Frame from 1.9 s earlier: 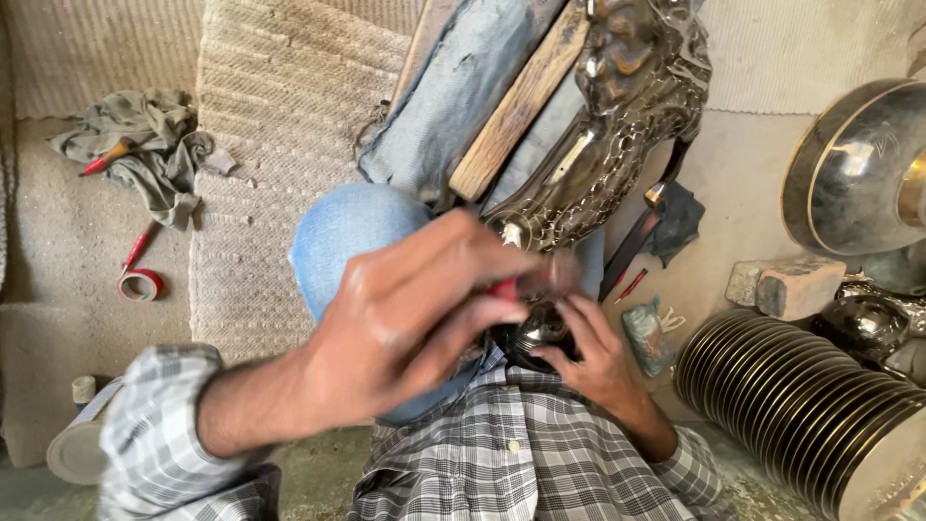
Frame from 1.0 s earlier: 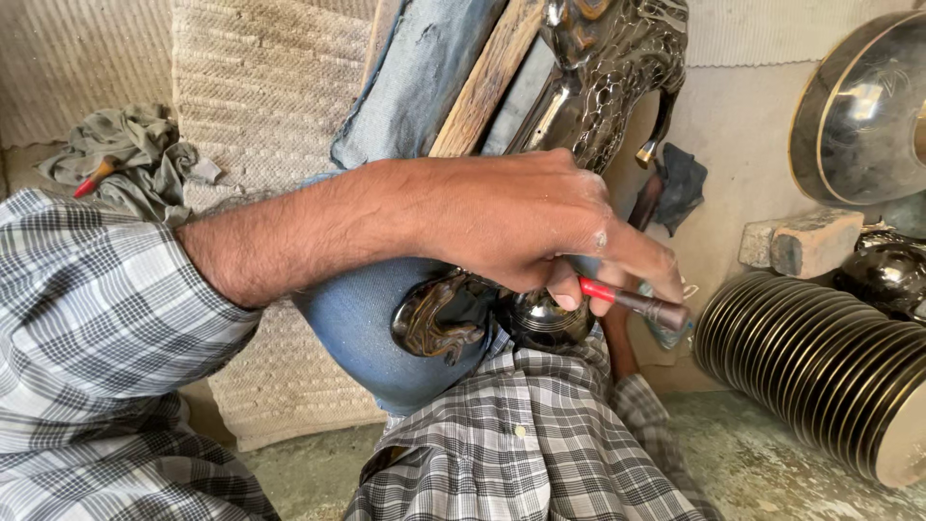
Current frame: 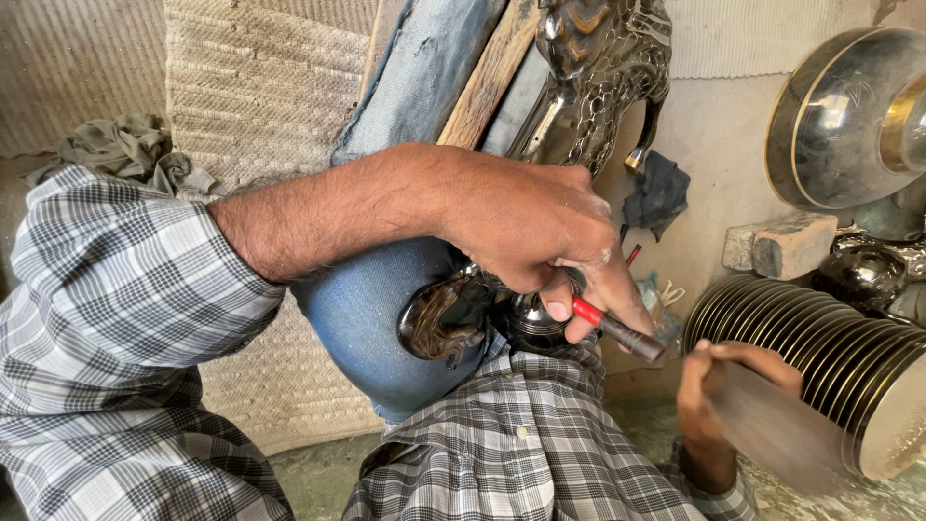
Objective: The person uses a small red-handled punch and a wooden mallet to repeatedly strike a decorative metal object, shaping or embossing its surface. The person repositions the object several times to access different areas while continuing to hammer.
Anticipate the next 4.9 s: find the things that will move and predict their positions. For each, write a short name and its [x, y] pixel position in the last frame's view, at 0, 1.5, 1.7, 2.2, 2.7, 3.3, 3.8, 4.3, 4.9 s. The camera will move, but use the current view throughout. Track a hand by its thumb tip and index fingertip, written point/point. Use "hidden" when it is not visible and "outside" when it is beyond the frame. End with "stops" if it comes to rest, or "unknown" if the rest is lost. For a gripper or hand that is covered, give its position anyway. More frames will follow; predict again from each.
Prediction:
red-handled metal punch: [603, 323] [527, 230] [542, 229] [554, 231] [569, 229] [580, 262] [578, 295] [595, 264] [475, 40]
dark wooden mallet: [767, 423] hidden [787, 210] [725, 214] [823, 186] [808, 302] [712, 328] [791, 281] [613, 213]
ornate metal horse statue: [569, 133] [569, 133] [569, 133] [569, 133] [569, 133] [569, 133] [569, 133] [569, 133] [557, 162]
left hand: [565, 315]/[658, 346] [506, 243]/[534, 188] [508, 237]/[541, 196] [512, 240]/[572, 188] [532, 239]/[586, 199] [518, 249]/[618, 230] [528, 270]/[610, 278] [560, 239]/[634, 253] outside/[510, 3]
right hand: [715, 344]/[757, 359] [881, 268]/[896, 282] [820, 250]/[835, 250] [789, 245]/[801, 231] [782, 265]/[785, 248] [764, 274]/[793, 246] [715, 301]/[735, 291] [650, 284]/[670, 243] [528, 297]/[548, 235]

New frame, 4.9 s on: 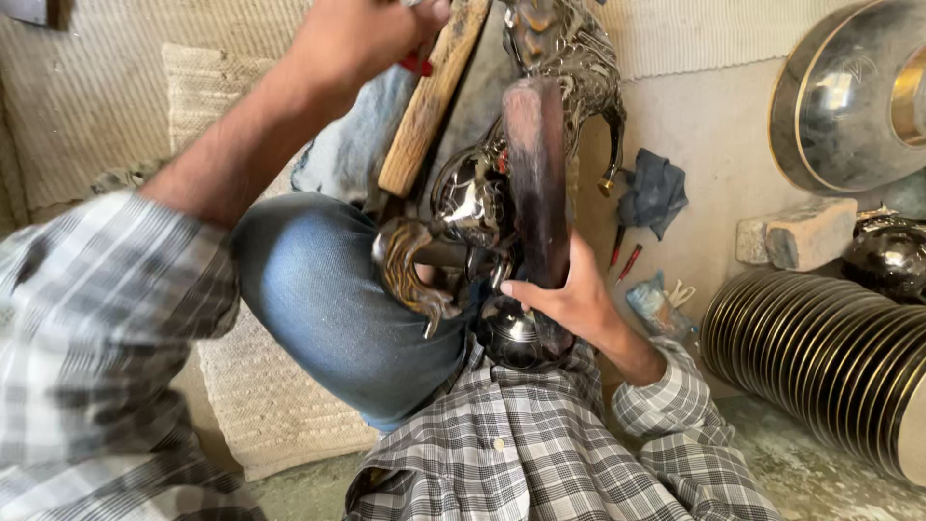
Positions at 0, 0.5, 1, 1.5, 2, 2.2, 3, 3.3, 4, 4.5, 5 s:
red-handled metal punch: [417, 58] [240, 142] [151, 235] [271, 408] [385, 297] [440, 326] [455, 368] [443, 327] [447, 353] [452, 363] [462, 386]
dark wooden mallet: [538, 185] [441, 327] [429, 238] [600, 274] [625, 278] [571, 299] [574, 329] [590, 299] [568, 317] [597, 312] [677, 358]
ornate metal horse statue: [499, 152] [439, 178] [334, 239] [344, 238] stops
left hand: [456, 6]/[442, 21] [205, 120]/outside [109, 209]/[49, 155] [299, 408]/[268, 394] [391, 324]/[389, 267] [418, 352]/[457, 294] [417, 390]/[484, 347] [415, 363]/[462, 294] [396, 371]/[471, 319] [419, 383]/[485, 335] [414, 402]/[481, 367]
right hand: [500, 286]/[517, 227] [468, 367]/[465, 311] [432, 347]/[424, 271] [524, 324]/[567, 271] [569, 373]/[600, 304] [535, 369]/[568, 299] [561, 338]/[607, 337] [556, 337]/[606, 299] [565, 339]/[625, 339] [560, 339]/[606, 305] [561, 344]/[579, 348]

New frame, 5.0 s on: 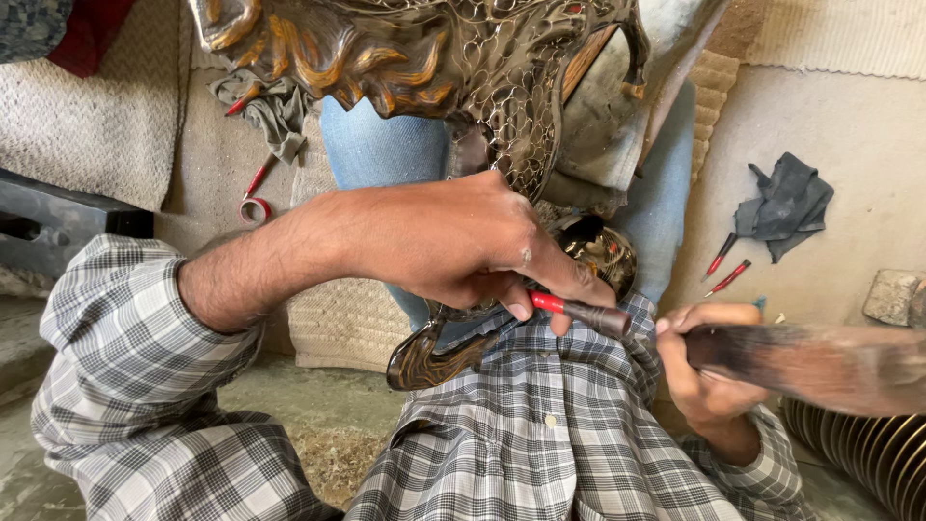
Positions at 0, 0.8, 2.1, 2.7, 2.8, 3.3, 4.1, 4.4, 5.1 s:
red-handled metal punch: [569, 308] [550, 242] [565, 293] [561, 301] [557, 293] [517, 232] [439, 206] [445, 194] [562, 219]
dark wooden mallet: [810, 365] [706, 232] [734, 270] [684, 305] [813, 311] [667, 196] [597, 91] [622, 90] [856, 288]
left hand: [514, 310]/[596, 296] [514, 267]/[576, 209] [524, 316]/[609, 280] [505, 314]/[569, 295] [485, 289]/[595, 274] [501, 249]/[544, 184] [469, 233]/[433, 173] [476, 218]/[443, 154] [525, 246]/[587, 191]
right hand: [661, 320]/[696, 319] [697, 277]/[773, 229] [653, 319]/[712, 283] [689, 319]/[732, 303] [689, 315]/[742, 288] [722, 252]/[750, 178] [747, 131]/[646, 25] [754, 152]/[690, 44] [767, 266]/[915, 237]

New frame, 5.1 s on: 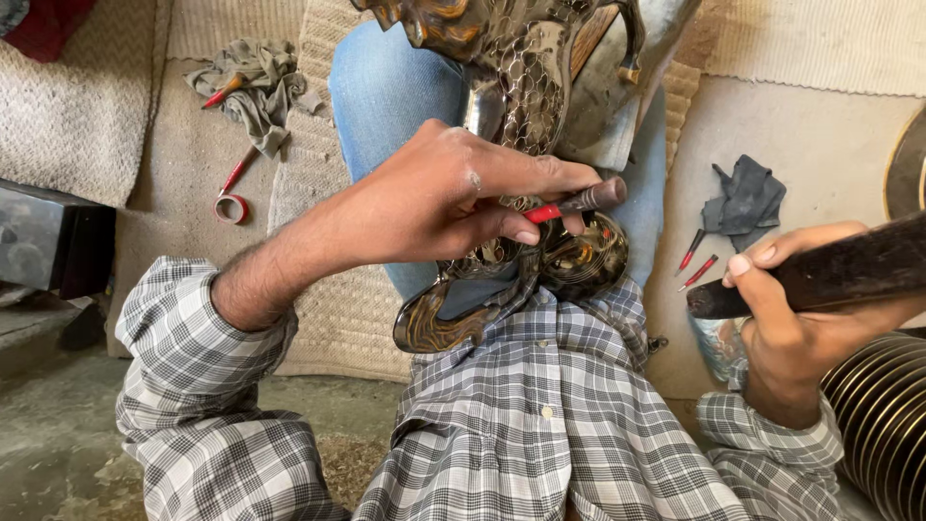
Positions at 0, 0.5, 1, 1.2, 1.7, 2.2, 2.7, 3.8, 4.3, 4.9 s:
red-handled metal punch: [567, 205] [576, 246] [571, 272] [578, 272] [557, 239] [538, 181] [538, 221] [547, 267] [518, 204] [443, 184]
dark wooden mallet: [825, 275] [806, 260] [847, 342] [770, 312] [827, 254] [806, 128] [744, 189] [745, 297] outside [570, 69]
left hand: [530, 234]/[593, 177] [537, 265]/[613, 224] [529, 263]/[616, 260] [523, 260]/[614, 256] [525, 247]/[584, 218] [518, 222]/[529, 148] [521, 240]/[550, 189] [530, 260]/[577, 259] [505, 229]/[519, 171] [476, 211]/[441, 161]
right hand: [744, 259]/[874, 225] [690, 271]/[755, 245] [727, 281]/[776, 277] [737, 278]/[771, 275] [783, 250]/[842, 227] [778, 224]/[856, 140] [784, 230]/[815, 212] [747, 268]/[820, 263] [818, 195]/[846, 156] [733, 85]/[568, 16]

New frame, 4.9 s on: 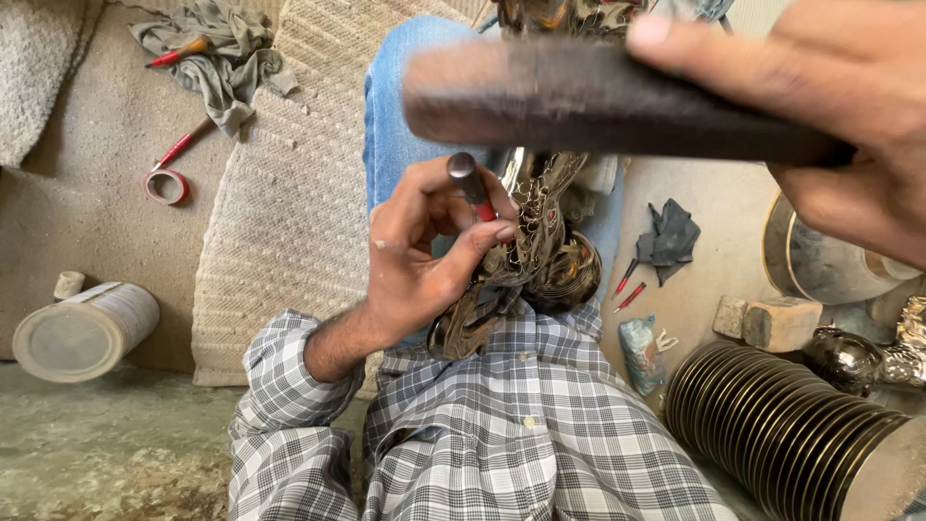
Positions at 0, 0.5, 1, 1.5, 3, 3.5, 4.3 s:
red-handled metal punch: [475, 194] [463, 193] [594, 264] [592, 267] [462, 213] [503, 210] [541, 237]
dark wooden mallet: [622, 104] [622, 110] [800, 240] [872, 317] [559, 112] [610, 112] [689, 216]
left hand: [501, 224]/[479, 172] [500, 215]/[466, 165] [558, 276]/[624, 243] [553, 276]/[619, 243] [494, 234]/[465, 193] [513, 232]/[507, 191] [538, 241]/[571, 210]
right hand: [750, 142]/[648, 58] [764, 142]/[686, 46] [759, 278]/[865, 251] [792, 281]/[827, 263] [730, 134]/[610, 61] [773, 161]/[682, 60] [775, 258]/[776, 204]

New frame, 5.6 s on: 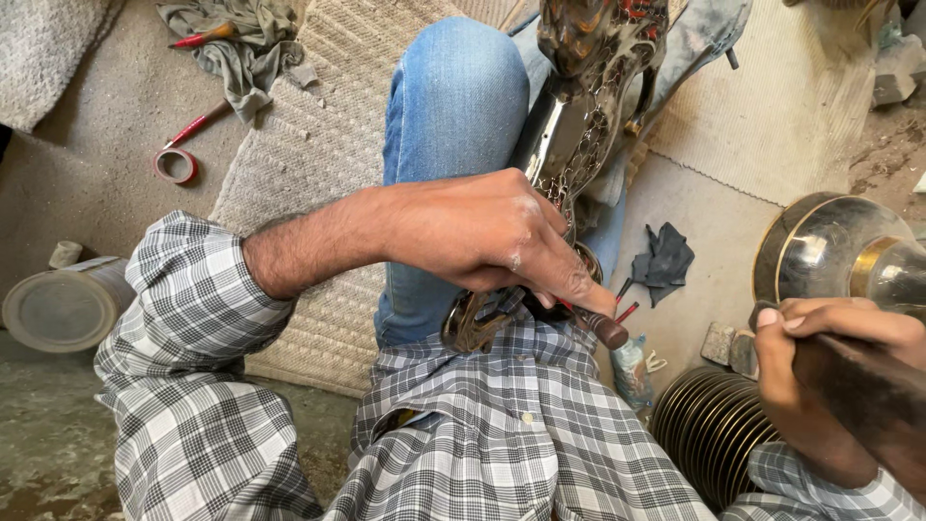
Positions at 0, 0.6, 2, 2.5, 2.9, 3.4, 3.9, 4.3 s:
red-handled metal punch: [595, 321] [564, 240] [512, 240] [545, 266] [569, 285] [571, 309] [578, 315] [534, 278]
dark wooden mallet: [857, 394] [712, 304] [642, 192] [650, 248] [701, 275] [694, 324] [664, 328] [662, 297]
left hand: [548, 301]/[628, 314] [547, 262]/[580, 219] [529, 262]/[526, 220] [504, 258]/[516, 248] [535, 282]/[581, 266] [527, 277]/[581, 292] [525, 274]/[599, 297] [521, 285]/[550, 262]
right hand: [765, 316]/[795, 318] [706, 298]/[802, 290] [763, 242]/[699, 165] [748, 280]/[708, 205] [733, 296]/[741, 238] [721, 297]/[749, 280] [672, 321]/[728, 323] [711, 305]/[744, 276]

